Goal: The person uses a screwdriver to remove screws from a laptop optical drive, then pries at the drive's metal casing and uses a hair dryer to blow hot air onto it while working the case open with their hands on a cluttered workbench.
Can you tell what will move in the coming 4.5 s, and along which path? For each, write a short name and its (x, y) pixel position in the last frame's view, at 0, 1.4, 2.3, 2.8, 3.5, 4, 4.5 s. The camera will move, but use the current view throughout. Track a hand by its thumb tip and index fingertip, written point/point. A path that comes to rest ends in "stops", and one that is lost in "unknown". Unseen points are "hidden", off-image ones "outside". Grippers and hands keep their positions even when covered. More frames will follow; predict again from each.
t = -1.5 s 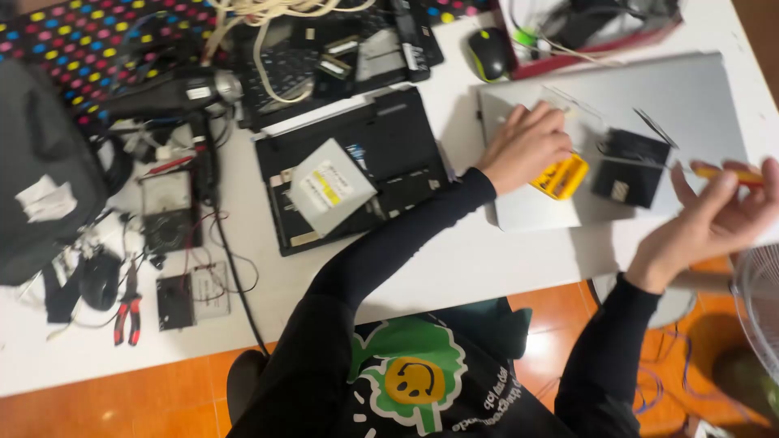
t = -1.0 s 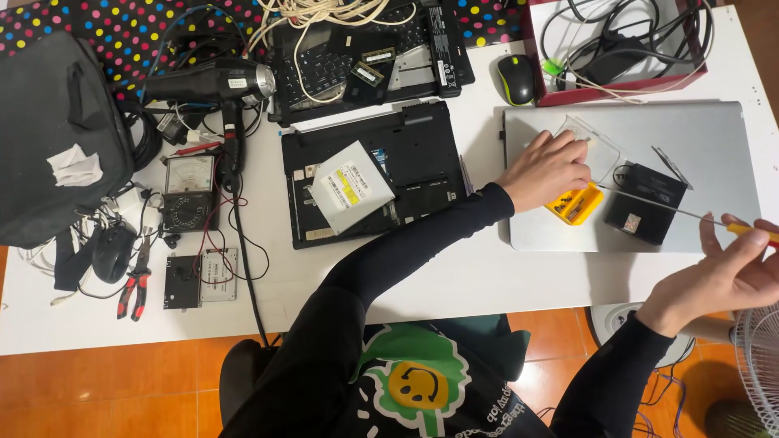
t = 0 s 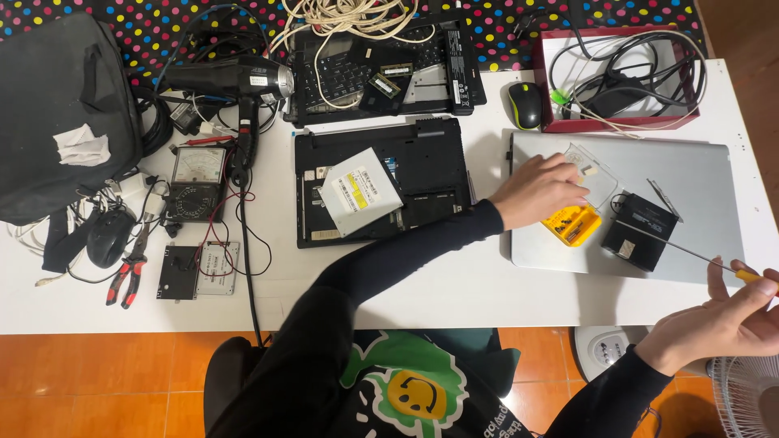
red and yellow screwdriver: (723, 266) (411, 176) (391, 88) (376, 102) (365, 126) (368, 137) (343, 134)
silver laptop optical drive: (360, 191) (363, 182) (343, 103) (336, 124) (319, 147) (315, 149) (323, 154)
left hand: (573, 209)/(584, 200) (362, 225)/(334, 165) (296, 118)/(314, 94) (286, 134)/(316, 120) (269, 144)/(324, 129) (257, 143)/(321, 124) (278, 143)/(336, 127)
right hand: (757, 288)/(755, 276) (383, 184)/(409, 200) (366, 89)/(388, 112) (349, 103)/(372, 122) (336, 128)/(363, 141) (341, 150)/(358, 133) (331, 198)/(318, 96)

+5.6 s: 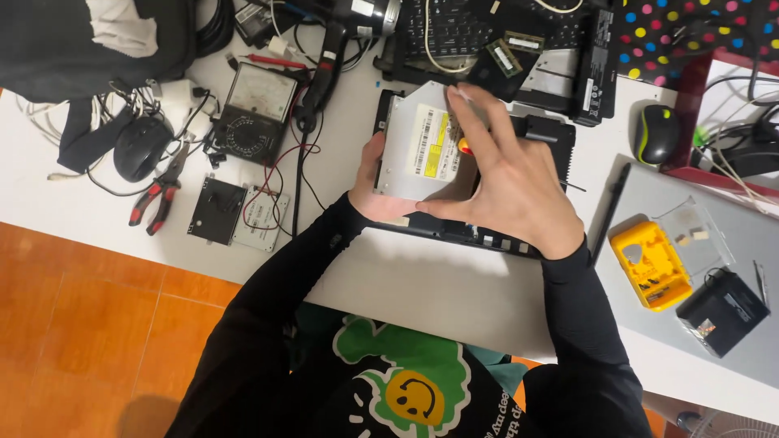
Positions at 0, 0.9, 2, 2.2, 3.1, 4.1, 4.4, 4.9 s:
red and yellow screwdriver: (465, 146) (510, 136) (490, 128) (475, 138) (592, 103) (559, 131) (543, 137) (578, 125)
silver laptop optical drive: (426, 144) (419, 133) (437, 92) (425, 106) (425, 123) (452, 158) stops
left hand: (376, 127)/(444, 129) (348, 105)/(448, 104) (399, 152)/(413, 85) (458, 188)/(367, 86) (375, 100)/(432, 95) (428, 136)/(442, 133) (420, 133)/(439, 133) (428, 137)/(441, 134)
right hand: (425, 209)/(455, 90) (458, 172)/(492, 81) (433, 168)/(492, 63) (428, 174)/(480, 82) (586, 91)/(582, 70) (573, 134)/(600, 110) (557, 138)/(585, 123) (577, 126)/(581, 121)

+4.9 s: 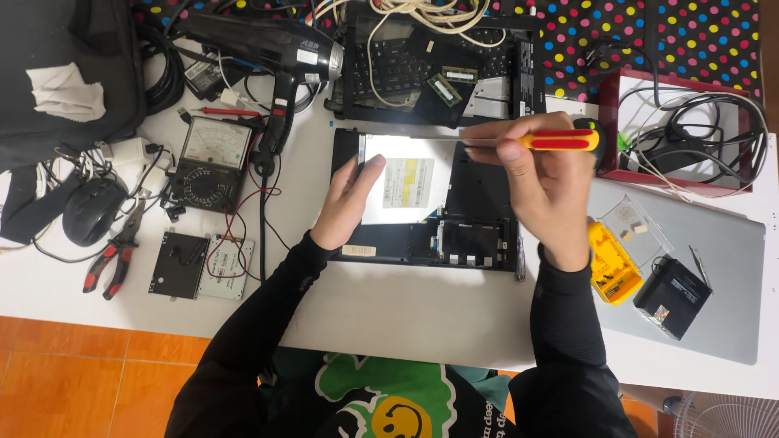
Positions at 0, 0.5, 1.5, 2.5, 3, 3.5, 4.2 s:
red and yellow screwdriver: (502, 141) (514, 129) (500, 150) (497, 153) (505, 156) (506, 149) (490, 160)
silver laptop optical drive: (405, 181) (410, 195) (420, 216) (416, 221) stops
left hand: (377, 163)/(391, 159) (380, 162)/(395, 154) (393, 175)/(396, 196) (391, 178)/(401, 191) (391, 182)/(401, 195) (392, 182)/(397, 198) (399, 186)/(404, 195)
right hand: (499, 142)/(504, 137) (514, 127)/(579, 72) (517, 145)/(564, 106) (515, 149)/(554, 115) (527, 153)/(568, 119) (532, 151)/(580, 115) (518, 172)/(558, 128)

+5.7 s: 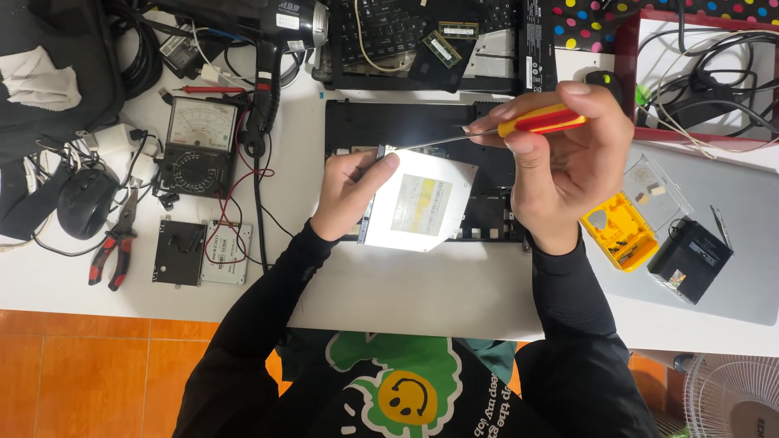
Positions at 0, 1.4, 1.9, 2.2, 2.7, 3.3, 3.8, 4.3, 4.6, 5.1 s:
red and yellow screwdriver: (492, 131) (475, 138) (474, 139) (476, 140) (481, 138) (482, 137) (485, 132) (481, 132) (483, 132) (476, 140)
right hand: (517, 143)/(564, 97) (490, 147)/(525, 108) (486, 150)/(522, 106) (490, 149)/(527, 106) (498, 147)/(542, 104) (498, 144)/(543, 99) (505, 137)/(548, 99) (502, 135)/(543, 89) (502, 135)/(541, 97) (493, 150)/(523, 108)

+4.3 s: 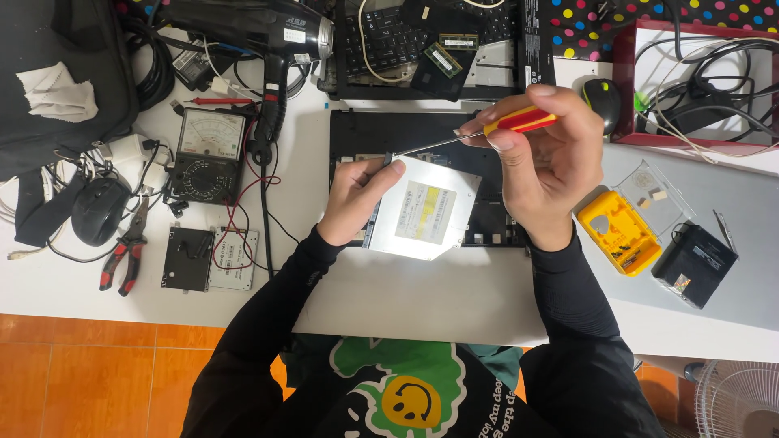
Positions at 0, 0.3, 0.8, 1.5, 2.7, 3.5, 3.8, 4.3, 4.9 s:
red and yellow screwdriver: (480, 133) (481, 133) (475, 141) (460, 146) (482, 129) (478, 127) (469, 130) (459, 136) (462, 139)
right hand: (499, 135)/(539, 89) (499, 135)/(536, 98) (491, 149)/(519, 109) (444, 158)/(479, 117) (511, 121)/(527, 68) (502, 119)/(517, 72) (479, 123)/(496, 75) (459, 134)/(476, 92) (464, 135)/(479, 95)

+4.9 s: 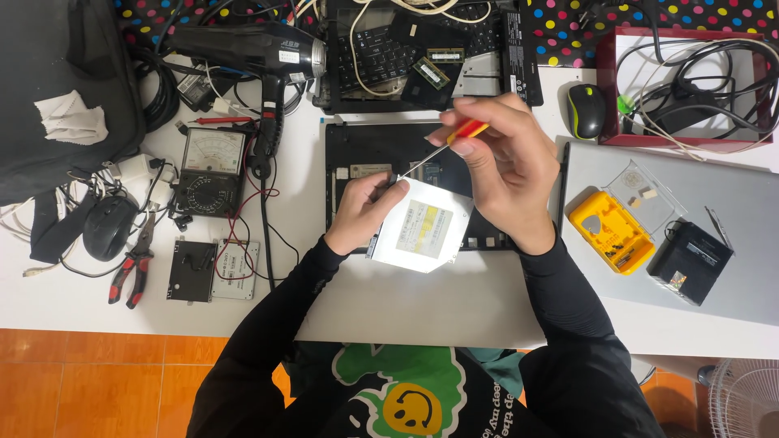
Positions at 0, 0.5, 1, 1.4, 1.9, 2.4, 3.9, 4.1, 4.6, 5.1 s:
red and yellow screwdriver: (447, 144) (452, 139) (448, 140) (450, 142) (456, 136) (456, 135) (461, 132) (464, 128) stops
right hand: (449, 140)/(459, 103) (460, 134)/(468, 94) (462, 137)/(466, 97) (460, 139)/(464, 101) (469, 134)/(478, 83) (470, 130)/(480, 82) (463, 132)/(489, 78) (477, 120)/(497, 65) (481, 122)/(503, 55) (483, 116)/(503, 61)

